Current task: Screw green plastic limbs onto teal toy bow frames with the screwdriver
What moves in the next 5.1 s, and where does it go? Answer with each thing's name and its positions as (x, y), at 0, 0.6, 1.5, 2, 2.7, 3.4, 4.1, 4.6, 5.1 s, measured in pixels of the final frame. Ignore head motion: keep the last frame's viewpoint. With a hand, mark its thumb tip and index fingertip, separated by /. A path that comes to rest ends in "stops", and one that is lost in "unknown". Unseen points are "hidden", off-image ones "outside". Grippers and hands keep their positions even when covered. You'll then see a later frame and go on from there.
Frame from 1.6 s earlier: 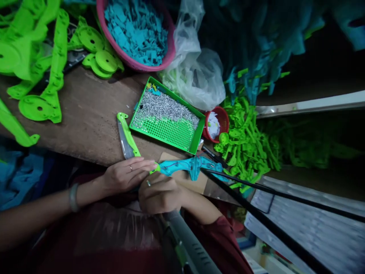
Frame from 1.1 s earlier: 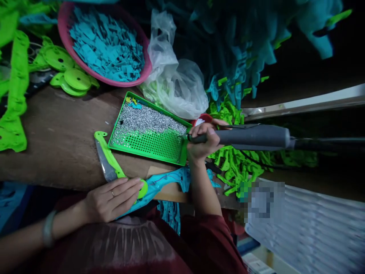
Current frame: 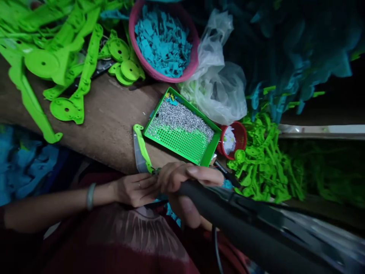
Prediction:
grey electric screwdriver: (251, 225) (297, 230) (313, 154) (222, 121) outside (296, 125) stops
teal toy bow frame: (187, 188) (170, 197) (202, 184) (173, 193) (182, 180) (158, 164) (162, 162) stops
green limb with clear blade: (143, 152) (144, 152) (147, 152) (135, 155) (123, 131) (106, 119) (105, 110) stops
left hand: (156, 195)/(160, 193) (153, 193)/(159, 191) (156, 190)/(166, 183) (156, 192)/(163, 185) (123, 181)/(137, 166) (155, 180)/(166, 169) (293, 210)/(302, 202) (270, 234)/(257, 221) unknown
right hand: (182, 207)/(202, 179) (205, 182)/(204, 169) (266, 132)/(271, 125) (141, 119)/(150, 106) (334, 171)/(349, 143) (222, 198)/(230, 189) (273, 228)/(259, 221) (280, 239)/(267, 221) (270, 231)/(248, 217)

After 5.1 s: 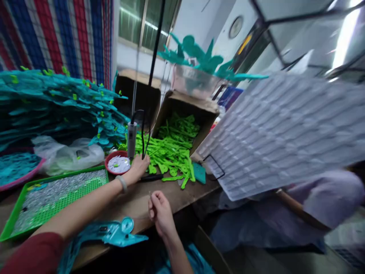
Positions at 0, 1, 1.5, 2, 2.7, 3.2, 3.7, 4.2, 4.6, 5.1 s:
green limb base half: hidden outside outside outside (88, 263) (62, 224) (90, 212) (107, 206) (111, 203) (116, 200)
right hand: (155, 192)/(154, 196) outside outside outside (99, 241)/(95, 235) (85, 252)/(91, 258) (96, 222)/(83, 221) (118, 195)/(116, 199) (115, 195)/(117, 196) (119, 196)/(118, 199)

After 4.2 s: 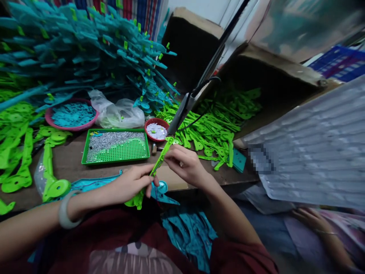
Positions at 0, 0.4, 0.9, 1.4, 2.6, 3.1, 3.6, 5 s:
green limb base half: (157, 165) (158, 164) (159, 162) (157, 161) (166, 169) (173, 172) (179, 175) (176, 170)
left hand: (157, 176)/(159, 182) (156, 169)/(157, 179) (157, 168)/(155, 173) (154, 167)/(153, 172) (163, 176)/(162, 179) (179, 196)/(169, 171) (160, 202)/(160, 200) (164, 187)/(162, 188)
right hand: (168, 159)/(165, 162) (162, 157)/(163, 159) (164, 160)/(163, 162) (161, 164)/(159, 162) (168, 168)/(171, 164) unknown

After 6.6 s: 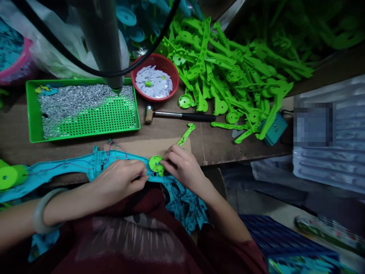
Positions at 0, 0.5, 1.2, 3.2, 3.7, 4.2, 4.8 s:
green limb base half: (176, 147) (176, 148) (175, 147) (177, 136) (177, 136) (177, 136) (174, 139)
translucent plastic blade insert: hidden hidden hidden hidden hidden (194, 170) (264, 167)
left hand: (141, 172)/(138, 178) (137, 158)/(133, 163) (137, 162)/(135, 166) unknown
right hand: (162, 160)/(164, 163) (160, 165)/(153, 164) (152, 163)/(151, 167) outside unknown

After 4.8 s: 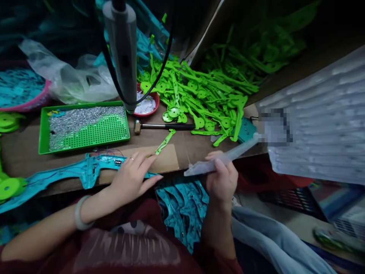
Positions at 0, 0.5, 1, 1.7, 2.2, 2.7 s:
translucent plastic blade insert: (222, 159) (155, 157) (155, 157) (179, 136) (165, 149) (164, 150)
left hand: (161, 176)/(160, 159) (156, 164)/(156, 159) (154, 163)/(158, 155) (154, 170)/(156, 151) (144, 178)/(147, 162) (141, 174)/(153, 163)
right hand: (204, 162)/(196, 162) (162, 164)/(163, 163) (163, 164)/(161, 161) (178, 139)/(175, 143) (162, 149)/(161, 154) (159, 153)/(169, 146)

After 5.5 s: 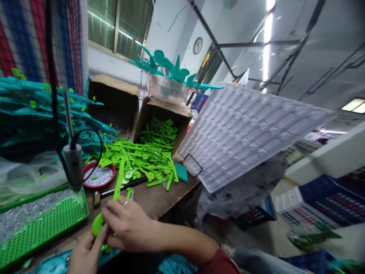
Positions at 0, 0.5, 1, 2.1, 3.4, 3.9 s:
translucent plastic blade insert: (130, 196) (130, 196) (130, 196) (130, 196) (127, 219) (128, 217)
green limb cover half: (116, 194) (119, 209) (119, 209) (120, 209) (124, 213) (123, 213)
left hand: (108, 226)/(109, 222) (108, 260)/(100, 227) (108, 259)/(100, 235) (108, 257)/(103, 233) (122, 220)/(125, 215) (122, 222)/(123, 223)
right hand: (106, 235)/(106, 213) (110, 243)/(111, 226) (103, 244)/(106, 228) (102, 250)/(108, 233) (132, 189)/(129, 194) (131, 189)/(129, 194)

